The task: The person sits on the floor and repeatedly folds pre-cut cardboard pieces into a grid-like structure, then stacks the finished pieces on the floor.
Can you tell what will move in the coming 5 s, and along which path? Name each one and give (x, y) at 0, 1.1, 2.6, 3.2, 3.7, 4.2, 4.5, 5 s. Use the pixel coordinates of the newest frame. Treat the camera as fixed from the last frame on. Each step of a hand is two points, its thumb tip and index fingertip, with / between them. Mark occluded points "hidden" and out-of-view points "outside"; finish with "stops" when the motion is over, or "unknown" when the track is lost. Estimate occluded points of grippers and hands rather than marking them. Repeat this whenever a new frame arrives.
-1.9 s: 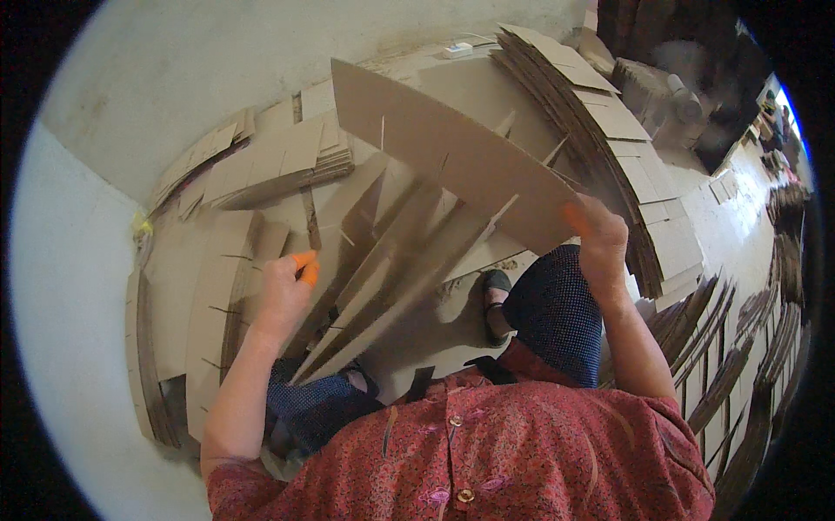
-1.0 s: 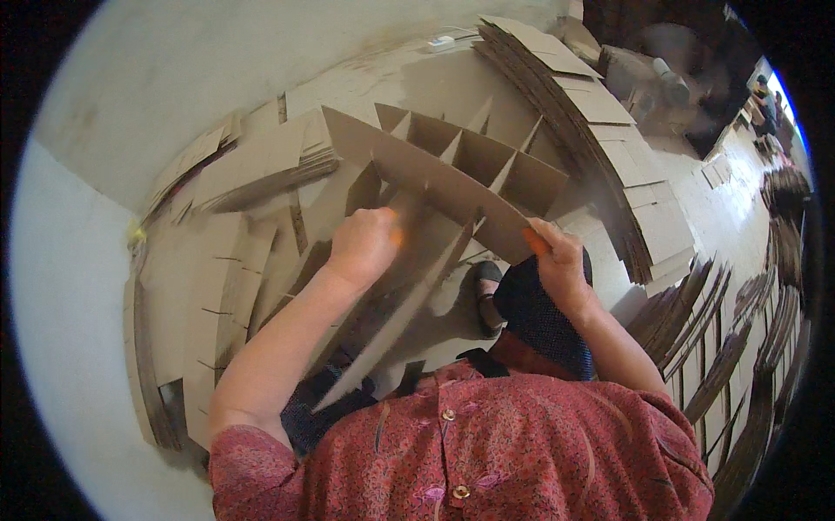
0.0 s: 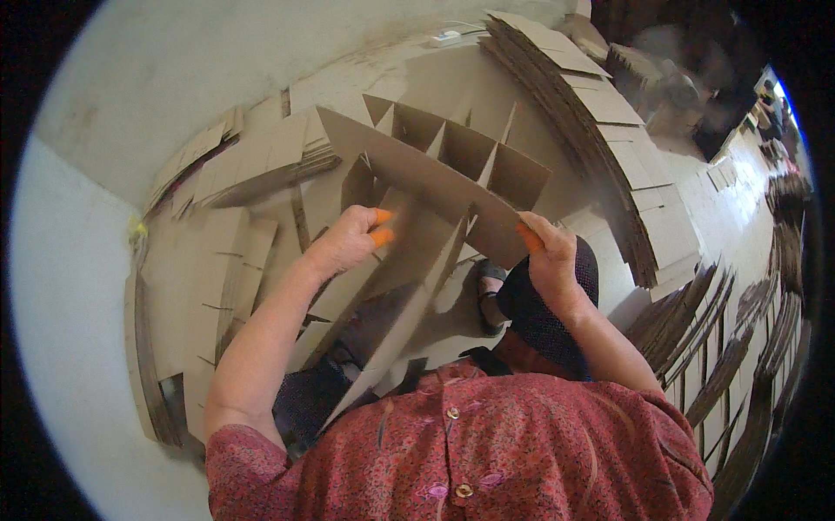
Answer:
cardboard divider grid: (417, 228) (390, 216) (386, 185) (395, 186) (396, 191) (388, 193) (395, 177) (409, 165)
slotted cardboard strip: (425, 182) (415, 180) (412, 165) (413, 169) (415, 167) (414, 157) (425, 138) (429, 132)
slotted cardboard strip: (261, 154) (248, 154) (371, 206) (351, 225) (357, 222) (364, 216) (374, 190) (391, 185)
slotted cardboard strip: hidden hidden (252, 153) (252, 153) (252, 153) (252, 153) (252, 153) (281, 139)
left hand: (390, 234)/(397, 224) (299, 179)/(281, 164) (294, 189)/(293, 182) (352, 265)/(345, 245) (321, 236)/(307, 221) (307, 218)/(303, 217) (295, 180)/(275, 153) (258, 162)/(258, 154)
right hand: (521, 230)/(517, 217) (510, 201)/(490, 179) (495, 236)/(490, 229) (491, 253)/(463, 214) (498, 258)/(471, 224) (501, 246)/(471, 214) (496, 224)/(480, 192) (470, 222)/(472, 183)

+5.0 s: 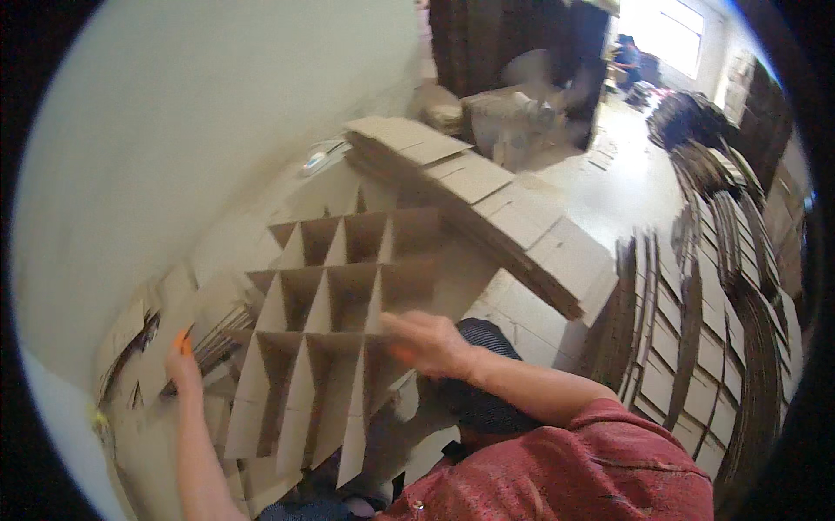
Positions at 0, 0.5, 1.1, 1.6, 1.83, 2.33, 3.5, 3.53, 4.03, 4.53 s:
cardboard divider grid: (326, 319) (306, 357) (306, 357) (306, 357) (306, 357) (306, 357) (320, 339) (323, 336) (320, 336) (319, 348)
slotted cardboard strip: (333, 284) (324, 299) (311, 323) (311, 323) (311, 323) (311, 323) (334, 300) (338, 299) (340, 296) (340, 305)
slotted cardboard strip: (320, 354) (291, 393) (243, 460) (243, 460) (243, 460) (243, 460) (283, 408) (288, 406) (289, 405) (284, 422)
slotted cardboard strip: (202, 317) (297, 392) (249, 437) (264, 442) (270, 432) (280, 429) (266, 451) (267, 451) (257, 455) (260, 455)
left hand: (189, 341)/(186, 332) (358, 442)/(355, 416) (205, 378)/(186, 355) (201, 379)/(196, 364) (205, 383)/(194, 366) (238, 437)/(212, 424) (256, 427)/(249, 416) (256, 428)/(250, 417) (257, 423)/(249, 411) (263, 431)/(252, 410)
right hand: (399, 347)/(387, 315) (401, 377)/(380, 350) (403, 403)/(393, 396) (388, 405)/(379, 398) (401, 398)/(394, 393) (400, 403)/(401, 397) (343, 403)/(289, 378) (344, 405)/(291, 378) (328, 411)/(293, 393) (334, 413)/(302, 393)

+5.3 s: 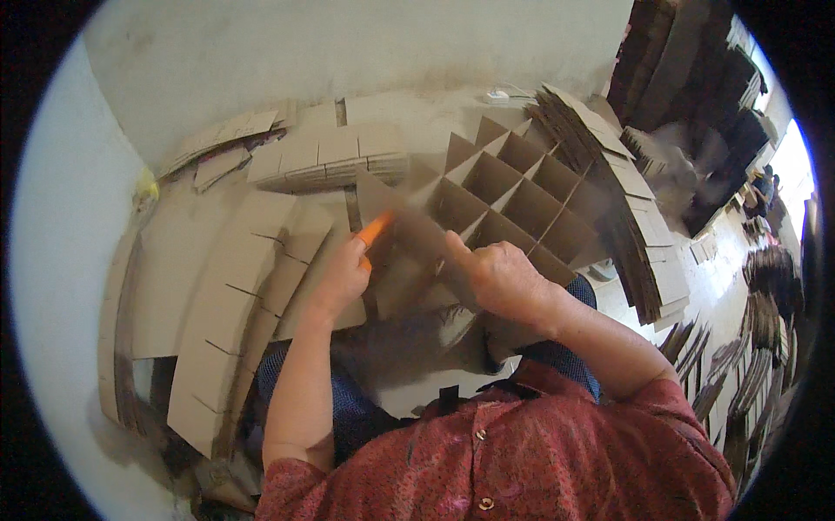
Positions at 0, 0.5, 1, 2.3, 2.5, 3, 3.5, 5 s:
cardboard divider grid: (488, 211) (490, 219) (501, 235) (625, 176) (615, 188) (624, 200) stops
slotted cardboard strip: (489, 221) (491, 225) (485, 241) hidden hidden hidden hidden hidden
slotted cardboard strip: (431, 245) (433, 259) (462, 296) hidden hidden hidden hidden hidden
left hand: (360, 264)/(382, 221) (371, 261)/(387, 223) (334, 227)/(338, 213) (412, 273)/(397, 257) (411, 277)/(393, 258) (414, 279)/(401, 256) (416, 278)/(408, 259) (397, 243)/(396, 229)
right hand: (477, 276)/(452, 231) (476, 277)/(457, 243) (521, 221)/(540, 184) (621, 222)/(626, 202) (612, 234)/(617, 224) (588, 265)/(593, 243) (559, 309)/(567, 290) (548, 302)/(555, 284)

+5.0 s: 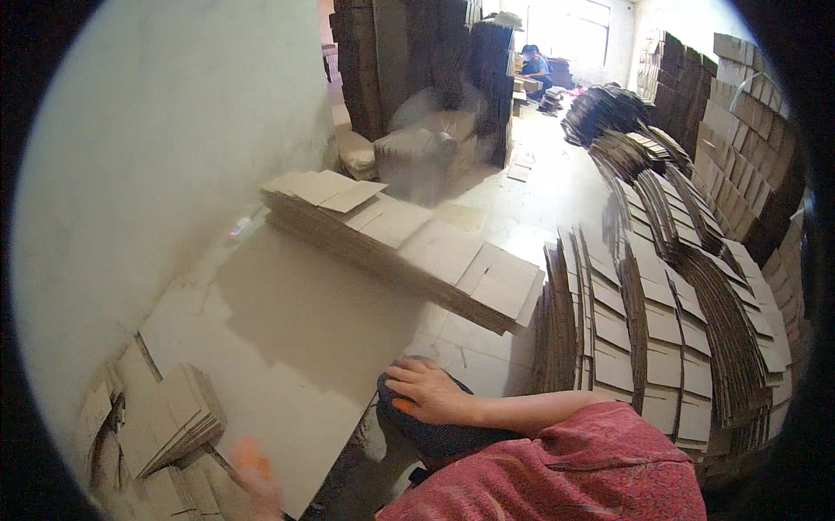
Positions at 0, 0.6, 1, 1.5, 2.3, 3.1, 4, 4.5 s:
left hand: (252, 453)/(244, 438) outside outside outside outside outside outside outside
right hand: (398, 403)/(390, 384) (415, 398)/(423, 359) (421, 404)/(431, 359) (430, 394)/(439, 373) (432, 395)/(440, 376) (432, 391)/(442, 370) (431, 393)/(441, 373) (433, 394)/(445, 367)

